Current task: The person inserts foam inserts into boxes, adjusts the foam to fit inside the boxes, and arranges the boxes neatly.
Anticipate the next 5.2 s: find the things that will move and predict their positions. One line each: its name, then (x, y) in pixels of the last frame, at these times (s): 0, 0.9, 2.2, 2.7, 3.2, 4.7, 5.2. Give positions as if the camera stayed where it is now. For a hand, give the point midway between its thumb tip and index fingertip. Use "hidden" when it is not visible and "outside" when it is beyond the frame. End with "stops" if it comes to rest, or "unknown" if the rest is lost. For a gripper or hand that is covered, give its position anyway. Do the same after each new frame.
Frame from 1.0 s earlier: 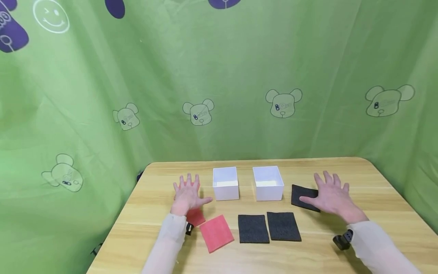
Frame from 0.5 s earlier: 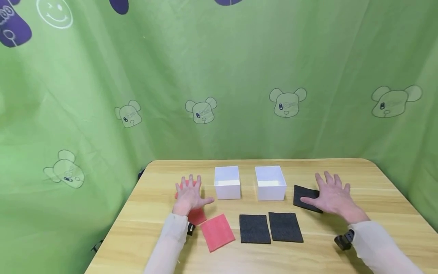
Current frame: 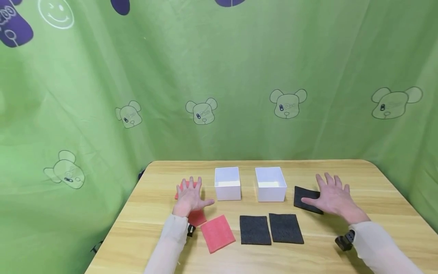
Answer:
red foam square: (188, 190) (188, 190) (189, 189) (192, 187) (192, 187) (193, 177) (217, 171)
right hand: (318, 185) (295, 178) (287, 177) stops

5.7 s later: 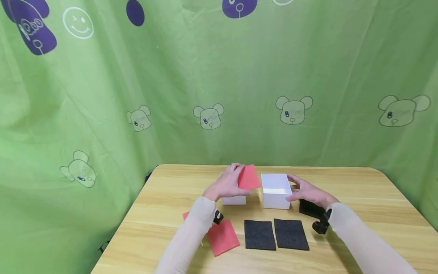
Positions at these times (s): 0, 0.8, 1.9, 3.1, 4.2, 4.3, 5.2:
red foam square: (247, 178) (268, 183) (277, 188) stops
left hand: (259, 177) (279, 180) (290, 186) (291, 189) (293, 191) (294, 191) (285, 189)

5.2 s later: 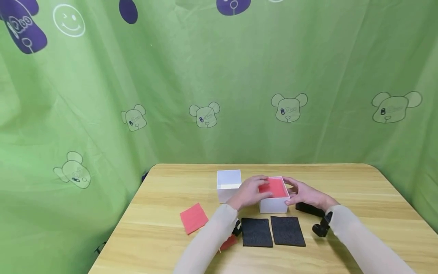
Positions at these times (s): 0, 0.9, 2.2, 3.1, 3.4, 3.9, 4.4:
left hand: (281, 186) (277, 187) (278, 188) (278, 187) (270, 183) (239, 183) (213, 196)

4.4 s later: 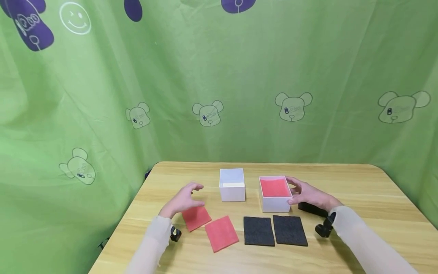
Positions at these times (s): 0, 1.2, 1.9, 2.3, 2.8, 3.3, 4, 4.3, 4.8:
red foam square: (196, 217) (198, 213) (197, 210) (197, 199) (202, 188) (221, 185) (248, 185) (260, 186) (272, 187)
left hand: (216, 194) (211, 210) (210, 208) (209, 199) (214, 186) (232, 183) (259, 183) (270, 185) (281, 186)

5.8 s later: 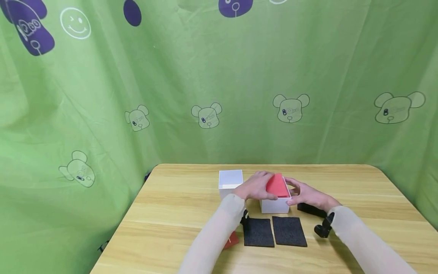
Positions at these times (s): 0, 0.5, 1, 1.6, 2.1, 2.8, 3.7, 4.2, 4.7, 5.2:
left hand: (286, 185) (288, 187) (288, 185) (288, 187) (291, 188) (293, 189) (293, 191) (292, 192) (281, 188) (280, 189)

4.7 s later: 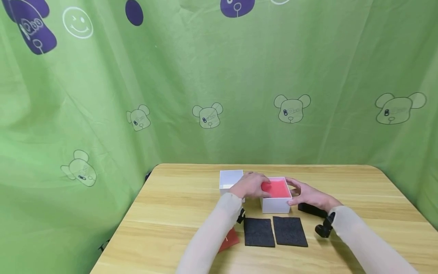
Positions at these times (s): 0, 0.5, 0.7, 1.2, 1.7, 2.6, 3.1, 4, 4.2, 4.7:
red foam square: (229, 239) (229, 239) (229, 239) (229, 239) (229, 239) (224, 233) (224, 232) (241, 215) (250, 208) (270, 195)
left hand: (281, 189) (281, 190) (281, 190) (274, 184) (250, 200) (238, 233) (236, 230) (252, 211) (261, 206) (281, 195)

